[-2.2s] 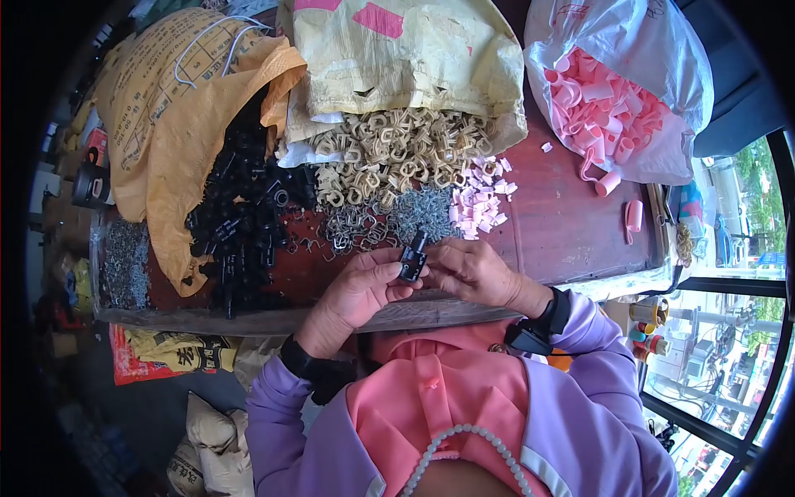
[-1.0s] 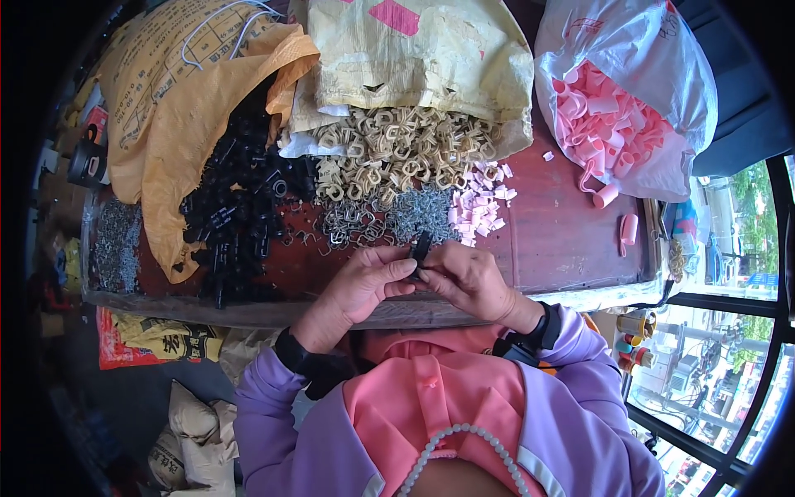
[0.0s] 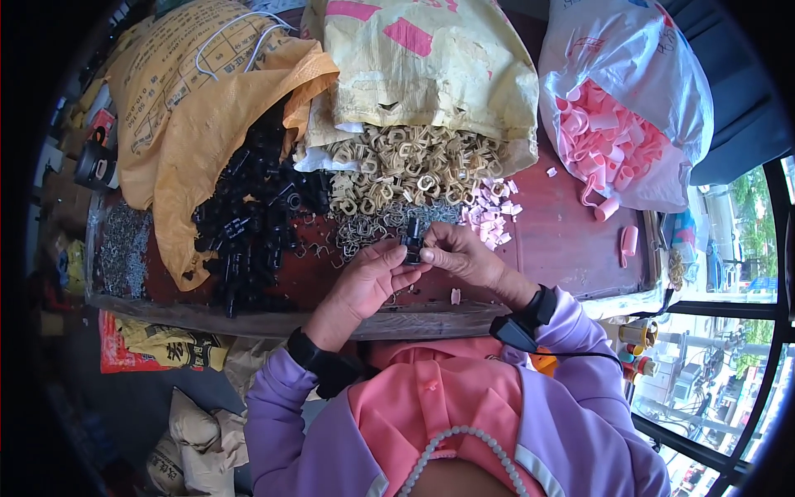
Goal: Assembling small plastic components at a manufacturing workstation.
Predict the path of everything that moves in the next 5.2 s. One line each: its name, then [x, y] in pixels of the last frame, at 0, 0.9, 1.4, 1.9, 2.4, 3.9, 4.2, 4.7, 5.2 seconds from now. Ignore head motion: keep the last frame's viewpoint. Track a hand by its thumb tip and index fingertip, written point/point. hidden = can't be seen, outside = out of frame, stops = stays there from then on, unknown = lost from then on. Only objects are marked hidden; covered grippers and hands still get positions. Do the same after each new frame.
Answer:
black plastic core: [414, 242] [429, 267] [427, 274] [427, 257] [408, 251] [447, 250] [467, 249] [460, 261] [470, 272]
pink tube shell with strap: [629, 241] [629, 241] [629, 241] [629, 241] [629, 241] [634, 240] [624, 231] [524, 252] [500, 263]
small pink button: [456, 296] [456, 296] [456, 296] [456, 296] hidden [440, 251] [458, 247] [452, 264] [453, 270]
beige plastic slider: [425, 246] [430, 262] [427, 262] [425, 263] [409, 256] [445, 253] hidden hidden hidden
left hand: [398, 249]/[411, 242] [414, 259]/[427, 254] [412, 263]/[422, 261] [413, 257]/[422, 256] [395, 255]/[406, 253] [435, 245]/[442, 254] [452, 248]/[457, 245] [446, 259]/[452, 253] [453, 266]/[457, 263]
right hand: [423, 258]/[428, 258] [430, 253]/[442, 252] [428, 252]/[439, 249] [433, 248]/[443, 253] [454, 285]/[452, 278] [630, 247]/[644, 241] [619, 236]/[621, 222] [528, 251]/[516, 237] [481, 290]/[477, 254]

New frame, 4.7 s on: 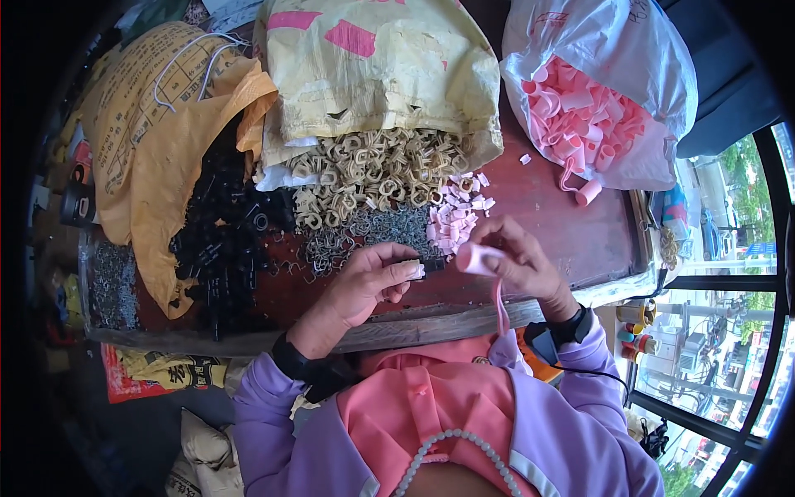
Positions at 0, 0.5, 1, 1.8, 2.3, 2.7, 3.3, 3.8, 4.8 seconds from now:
black plastic core: [426, 266] [438, 276] [439, 278] hidden hidden hidden hidden hidden hidden
pink tube shell with strap: [479, 260] [454, 273] [452, 281] [569, 339] hidden hidden hidden hidden hidden
black plastic core: hidden hidden hidden hidden [276, 253] [278, 260] [265, 263] [305, 262] [323, 267]
left hand: [410, 266]/[418, 258] [418, 273]/[425, 268] [428, 273]/[434, 259] [259, 244]/[250, 226] [278, 265]/[272, 249] [281, 266]/[273, 251] [253, 265]/[264, 244] [293, 267]/[309, 253] [307, 270]/[322, 263]
right hand: [495, 251]/[484, 235] [449, 296]/[440, 259] [465, 327]/[429, 260] [568, 336]/[577, 320] [425, 270]/[432, 265] [421, 268]/[426, 263] [422, 272]/[419, 267] [419, 274]/[416, 267] [424, 272]/[425, 269]

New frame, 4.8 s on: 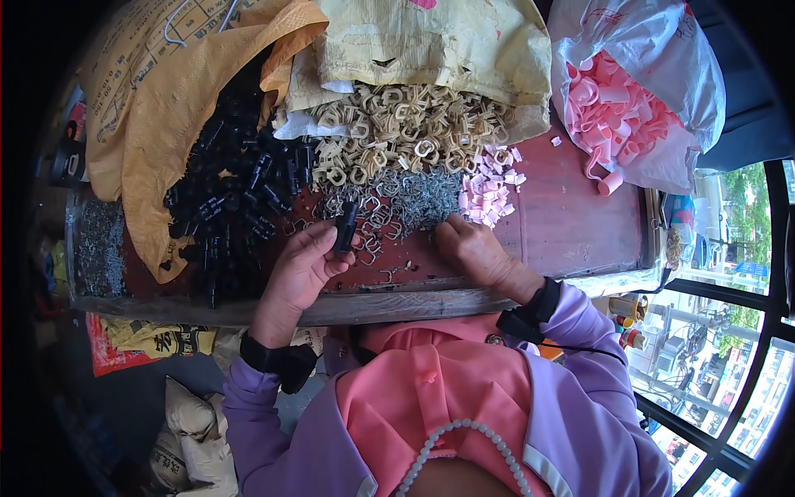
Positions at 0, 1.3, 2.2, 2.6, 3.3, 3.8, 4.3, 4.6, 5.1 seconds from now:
black plastic core: [345, 229] [414, 245] [371, 232] [333, 233] [339, 226] [366, 228] [378, 226] [382, 231] [390, 226]
metal wire clip: hidden hidden hidden hidden [362, 201] [382, 233] [393, 233] [399, 234] [413, 230]
left hand: [327, 231]/[343, 225] [399, 251]/[414, 243] [357, 242]/[375, 233] [315, 243]/[331, 233] [323, 239]/[335, 229] [345, 243]/[364, 225] [360, 241]/[374, 225] [368, 248]/[382, 229] [376, 240]/[389, 227]
right hand: [447, 242]/[449, 239] [422, 268]/[423, 257] [390, 224]/[394, 211] [359, 207]/[356, 197] [367, 208]/[360, 200] [387, 238]/[379, 223] [402, 236]/[403, 235] [409, 235]/[410, 238] [425, 232]/[428, 233]

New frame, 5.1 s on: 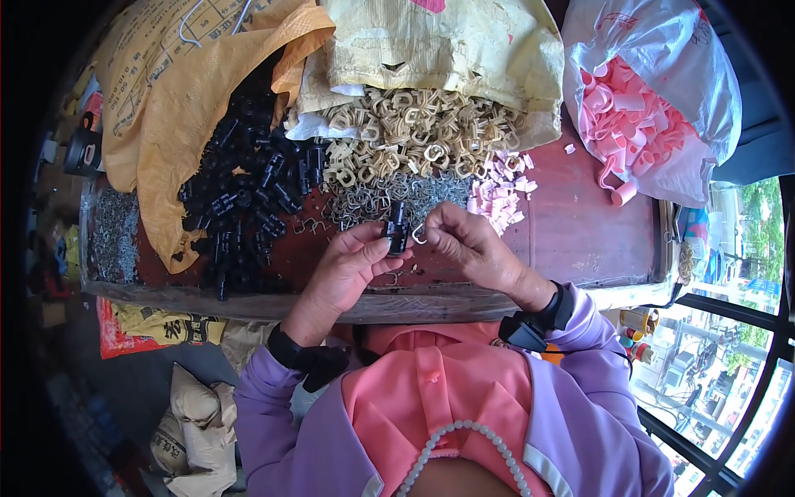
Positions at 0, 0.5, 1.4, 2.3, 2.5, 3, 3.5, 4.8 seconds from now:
black plastic core: [396, 229] [415, 243] [390, 221] [430, 226] [430, 225] [431, 224] [442, 226] [449, 217]
left hand: [381, 243]/[395, 230] [397, 254]/[413, 242] [379, 233]/[391, 226] [416, 237]/[427, 230] [415, 234]/[428, 226] [421, 228]/[432, 227] [434, 230]/[442, 227] [440, 213]/[452, 220]
right hand: [429, 236]/[433, 238] [432, 262]/[433, 252] [426, 177]/[430, 161] [456, 226]/[449, 224] [444, 231]/[440, 220] [518, 228]/[520, 214] [516, 225]/[516, 212] [617, 189]/[631, 193]

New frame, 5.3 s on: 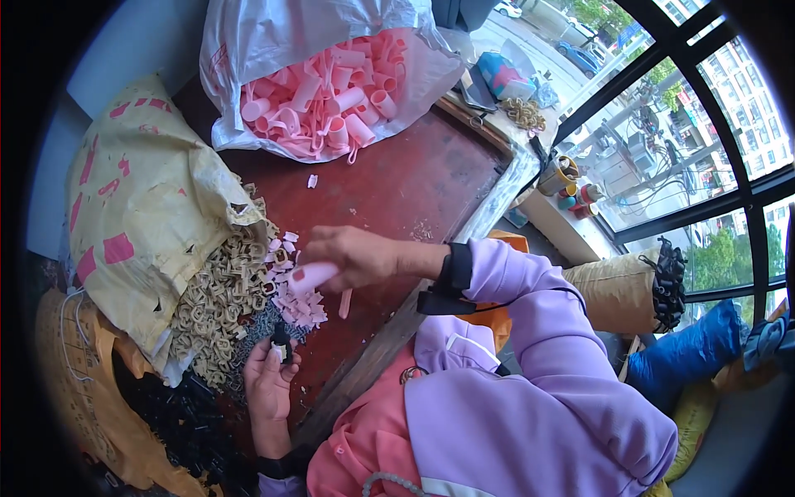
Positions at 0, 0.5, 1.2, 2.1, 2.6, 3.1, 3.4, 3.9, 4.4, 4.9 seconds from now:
black plastic core: [281, 343] [312, 343] [307, 353] [324, 364] hidden hidden hidden hidden hidden hidden
small pink button: [275, 354] [302, 355] hidden hidden hidden hidden hidden hidden hidden hidden
pink tube shell with strap: [313, 276] [301, 353] [295, 359] [313, 377] [493, 282] hidden hidden hidden hidden hidden
black plastic core: hidden hidden hidden hidden hidden hidden hidden hidden [240, 428] [246, 403]
left hand: [271, 349]/[275, 336] [294, 358]/[296, 340] [293, 361]/[300, 346] [305, 371]/[293, 334] [205, 423]/[195, 410] [229, 435]/[213, 421] [236, 434]/[225, 421] [238, 432]/[230, 421] [236, 435]/[228, 424] [237, 414]/[238, 394]
right hand: [331, 288]/[306, 264] [332, 354]/[299, 341] [326, 362]/[290, 348] [343, 394]/[289, 373] [489, 267]/[484, 259] [476, 260]/[476, 252] [360, 316]/[351, 311] [321, 355]/[305, 355] [303, 360]/[294, 361] [289, 357]/[284, 355]

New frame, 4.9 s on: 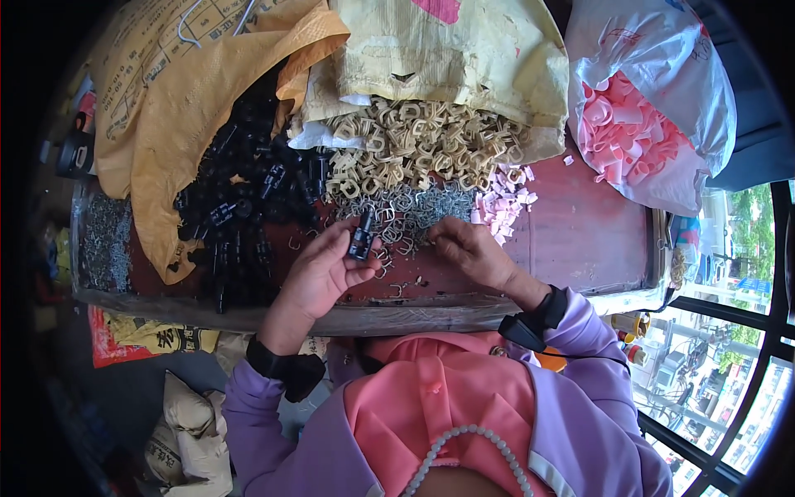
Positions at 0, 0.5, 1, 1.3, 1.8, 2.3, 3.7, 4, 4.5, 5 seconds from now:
black plastic core: [361, 235] [414, 246] [412, 247] [415, 242] [444, 247] [436, 253] [391, 242] [408, 257] [417, 262] [408, 256]
left hand: [341, 234]/[360, 219] [438, 255]/[435, 248] [440, 250]/[436, 250] [440, 247]/[440, 244] [427, 248]/[440, 234] [429, 260]/[441, 249] [370, 255]/[389, 239] [386, 268]/[405, 246] [406, 277]/[418, 250] [395, 269]/[407, 244]
right hand: [439, 242]/[435, 236] [450, 248]/[436, 230] [455, 257]/[444, 252] [453, 255]/[446, 260] [452, 268]/[452, 259] [443, 271]/[450, 267] [415, 258]/[412, 248] [418, 262]/[417, 250] [427, 265]/[427, 255] [430, 257]/[429, 249]

